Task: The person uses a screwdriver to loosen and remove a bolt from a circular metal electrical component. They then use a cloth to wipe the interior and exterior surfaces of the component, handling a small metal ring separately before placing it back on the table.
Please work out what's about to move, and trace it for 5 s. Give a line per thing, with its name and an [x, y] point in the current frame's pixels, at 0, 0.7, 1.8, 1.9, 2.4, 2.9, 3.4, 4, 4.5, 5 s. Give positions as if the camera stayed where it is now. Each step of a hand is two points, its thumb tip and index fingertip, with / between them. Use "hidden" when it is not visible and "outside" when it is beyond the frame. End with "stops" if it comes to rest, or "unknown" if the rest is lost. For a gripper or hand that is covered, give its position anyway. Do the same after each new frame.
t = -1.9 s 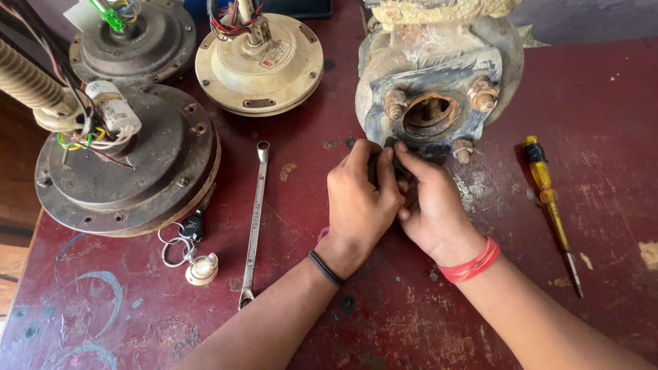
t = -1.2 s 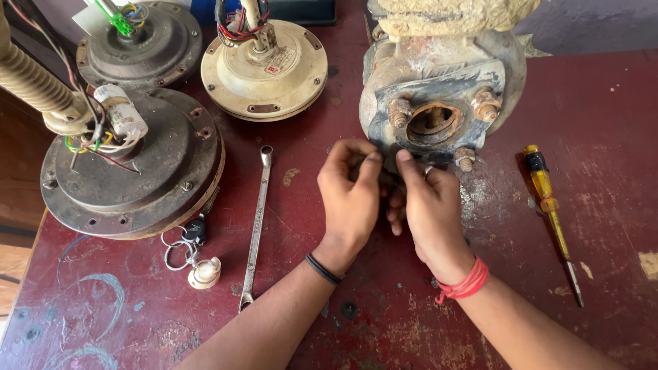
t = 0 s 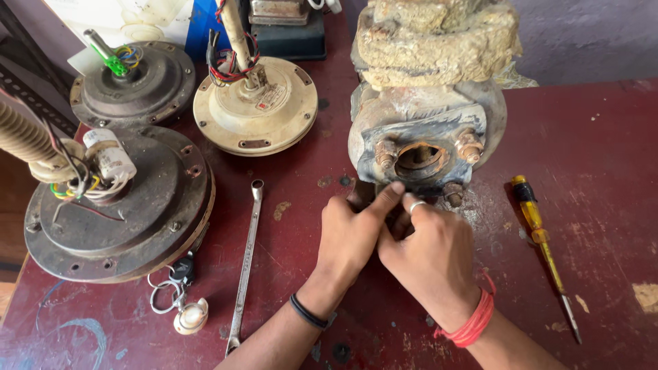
dark brown piece of abrasive cloth: [364, 195] [363, 187] [359, 188] [363, 189] [364, 189] [373, 187] [387, 190] [381, 196] [368, 197] [364, 193]
left hand: [390, 189]/[384, 212] [389, 183]/[394, 213] [376, 186]/[381, 211] [377, 184]/[379, 212] [377, 191]/[380, 199] [388, 188]/[388, 216] [397, 193]/[385, 208] [382, 185]/[387, 216] [370, 179]/[367, 194] [364, 186]/[360, 195]
right hand: [382, 218]/[395, 213] [375, 271]/[372, 276] [392, 195]/[388, 213] [390, 197]/[386, 216] [387, 202]/[386, 226] [378, 234]/[406, 274] [405, 212]/[404, 246] [398, 205]/[395, 229] [394, 187]/[383, 192] [393, 182]/[382, 195]

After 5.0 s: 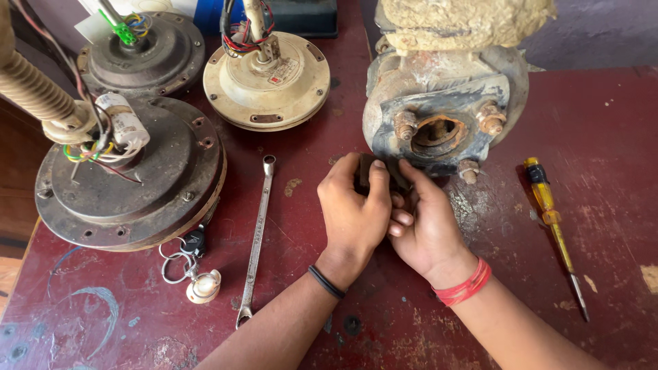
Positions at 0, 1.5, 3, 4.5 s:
right hand: [406, 162]/[394, 175] [404, 164]/[395, 180] [394, 182]/[401, 198] [410, 163]/[399, 164]

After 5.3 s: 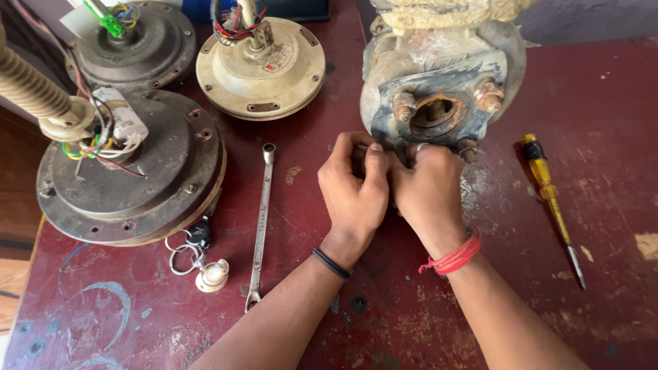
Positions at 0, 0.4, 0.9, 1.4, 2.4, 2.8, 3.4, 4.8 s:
dark brown piece of abrasive cloth: [380, 158] [385, 161] [387, 161] [386, 161] [443, 155] [422, 164] [410, 180] [384, 158]
left hand: [373, 146]/[372, 146] [374, 146]/[372, 148] [376, 146]/[372, 147] [374, 146]/[372, 148] [376, 148]/[369, 146] [383, 158]/[364, 141] [375, 158]/[359, 142] [370, 147]/[359, 144]
right hand: [390, 152]/[394, 173] [398, 149]/[391, 164] [401, 143]/[399, 157] [398, 140]/[394, 154] [456, 133]/[452, 152] [425, 141]/[413, 157] [407, 173]/[412, 151] [397, 165]/[408, 138]

